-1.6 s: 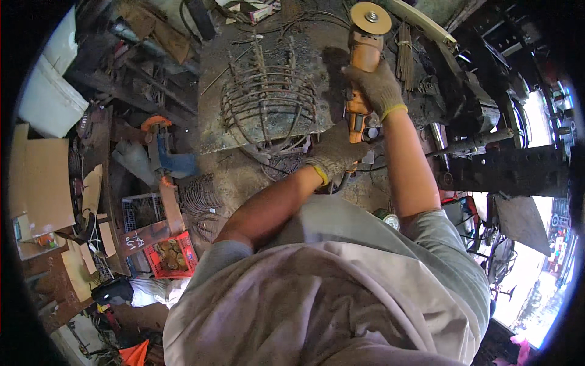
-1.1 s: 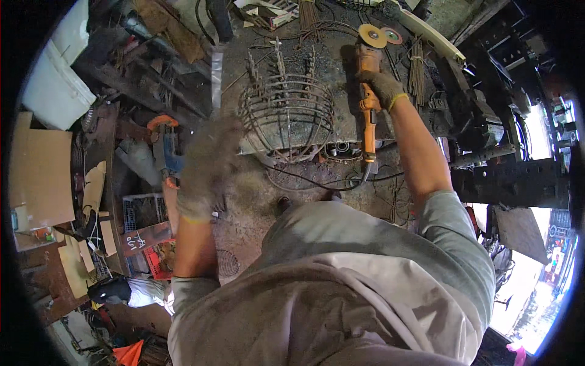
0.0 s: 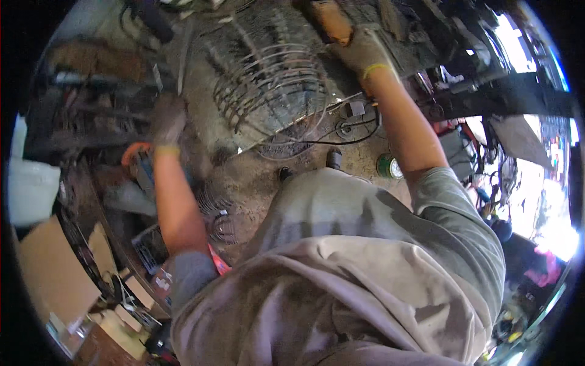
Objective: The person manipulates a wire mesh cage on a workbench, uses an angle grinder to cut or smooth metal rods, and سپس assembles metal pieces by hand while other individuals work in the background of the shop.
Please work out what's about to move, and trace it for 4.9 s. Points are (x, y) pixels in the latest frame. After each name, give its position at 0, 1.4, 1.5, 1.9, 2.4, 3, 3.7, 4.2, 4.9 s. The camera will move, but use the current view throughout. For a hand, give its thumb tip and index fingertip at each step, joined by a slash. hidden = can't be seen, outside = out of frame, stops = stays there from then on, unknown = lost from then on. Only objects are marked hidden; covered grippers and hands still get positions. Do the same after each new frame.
thin metal rod: (158, 81) hidden hidden (448, 221) (470, 244) (498, 270) (508, 266) (520, 254) (529, 228)
thin metal rod: hidden (406, 259) (395, 262) (404, 284) (429, 280) (503, 277) (511, 271) (513, 261) (527, 234)
left hand: (183, 94)/(176, 94) (368, 172)/(362, 164) (373, 172)/(367, 164) (448, 213)/(446, 210) (469, 245)/(467, 243) (499, 266)/(497, 266) (508, 266)/(508, 266) (519, 256)/(518, 256) (534, 221)/(534, 223)
right hand: (333, 47)/(354, 35) (402, 263)/(397, 260) (390, 267)/(384, 266) (400, 282)/(394, 281) (425, 284)/(422, 284) (502, 278)/(500, 275) (506, 277)/(506, 274) (510, 267)/(509, 265) (525, 240)/(524, 238)

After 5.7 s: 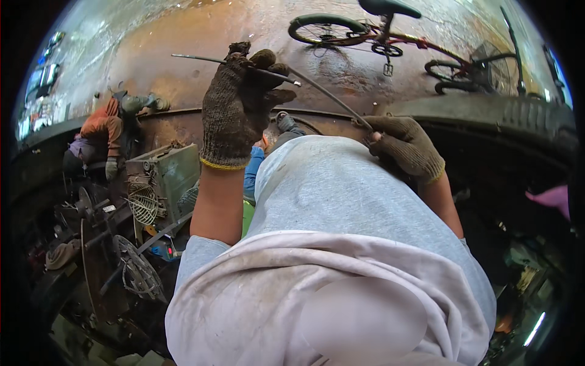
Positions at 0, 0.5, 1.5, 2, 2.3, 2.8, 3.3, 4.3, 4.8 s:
thin metal rod: (236, 64) (129, 67) (76, 78) (75, 82) (66, 85) (74, 68) (84, 104) (102, 99) (102, 107)
thin metal rod: (331, 96) (251, 58) (160, 24) (93, 51) (77, 96) (79, 82) (87, 85) (104, 91) (105, 97)
left hand: (230, 62)/(247, 48) (138, 66)/(136, 47) (95, 54)/(89, 59) (90, 72)/(90, 73) (82, 76)/(77, 84) (79, 80)/(83, 80) (86, 101)/(84, 105) (102, 102)/(107, 103) (103, 106)/(110, 105)
right hand: (371, 135)/(359, 122) (293, 69)/(285, 64) (177, 4)/(176, 11) (102, 42)/(107, 47) (88, 76)/(87, 80) (75, 77)/(80, 82) (94, 79)/(97, 81) (103, 84)/(107, 84) (104, 86)/(107, 87)

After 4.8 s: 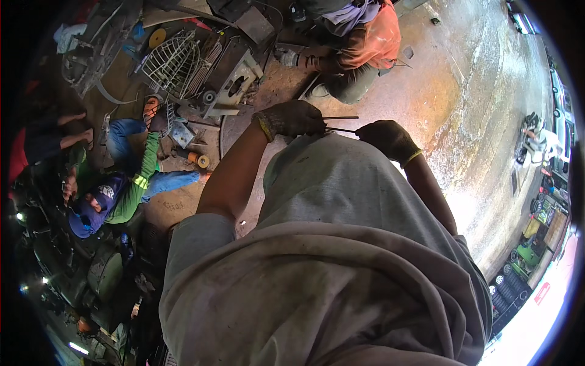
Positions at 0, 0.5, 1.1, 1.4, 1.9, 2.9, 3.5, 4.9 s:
thin metal rod: (331, 118) (308, 90) (299, 51) (301, 55) (325, 105) (320, 101) (324, 103) (400, 98)
thin metal rod: (344, 130) (341, 122) (357, 100) (357, 104) (347, 130) (341, 130) (338, 133) (401, 126)
left hand: (324, 127)/(317, 132) (315, 116)/(315, 116) (311, 74)/(314, 64) (311, 80)/(314, 68) (322, 126)/(321, 119) (319, 125)/(319, 122) (315, 123)/(313, 120) (394, 107)/(391, 109)
right hand: (364, 140)/(359, 136) (366, 134)/(364, 127) (388, 117)/(388, 105) (387, 121)/(387, 109) (373, 138)/(373, 126) (368, 140)/(368, 131) (366, 142)/(365, 137) (412, 142)/(410, 142)

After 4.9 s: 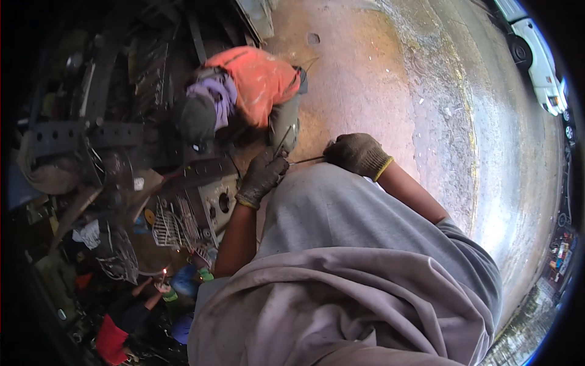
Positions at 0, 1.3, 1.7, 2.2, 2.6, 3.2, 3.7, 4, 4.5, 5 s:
thin metal rod: (282, 143) (255, 7) (238, 27) (233, 26) hidden hidden hidden hidden (169, 21) (113, 50)
thin metal rod: (308, 160) (299, 6) outside outside outside outside (194, 1) (196, 1) outside outside
left hand: (284, 157)/(287, 158) (264, 7)/(266, 13) (243, 26)/(246, 27) (223, 13)/(226, 15) (206, 10)/(208, 12) (192, 2)/outside (173, 12)/(172, 14) (162, 13)/(166, 13) (177, 17)/(182, 17) (124, 45)/(122, 47)
right hand: (331, 159)/(334, 156) (331, 2)/(330, 7) outside outside outside outside outside outside outside outside

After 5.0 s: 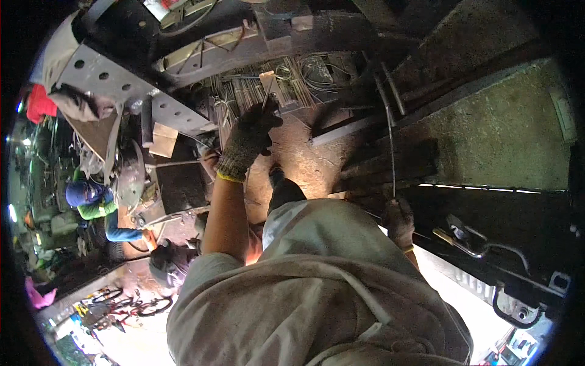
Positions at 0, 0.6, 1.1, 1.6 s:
thin metal rod: (268, 94) (194, 48) (180, 46) (184, 30)
thin metal rod: (392, 142) (292, 78) (280, 74) (264, 68)
left hand: (271, 124)/(275, 109) (183, 71)/(184, 59) (178, 68)/(181, 59) (179, 47)/(180, 45)
right hand: (389, 201)/(384, 206) (306, 108)/(305, 103) (292, 99)/(290, 95) (270, 103)/(268, 98)

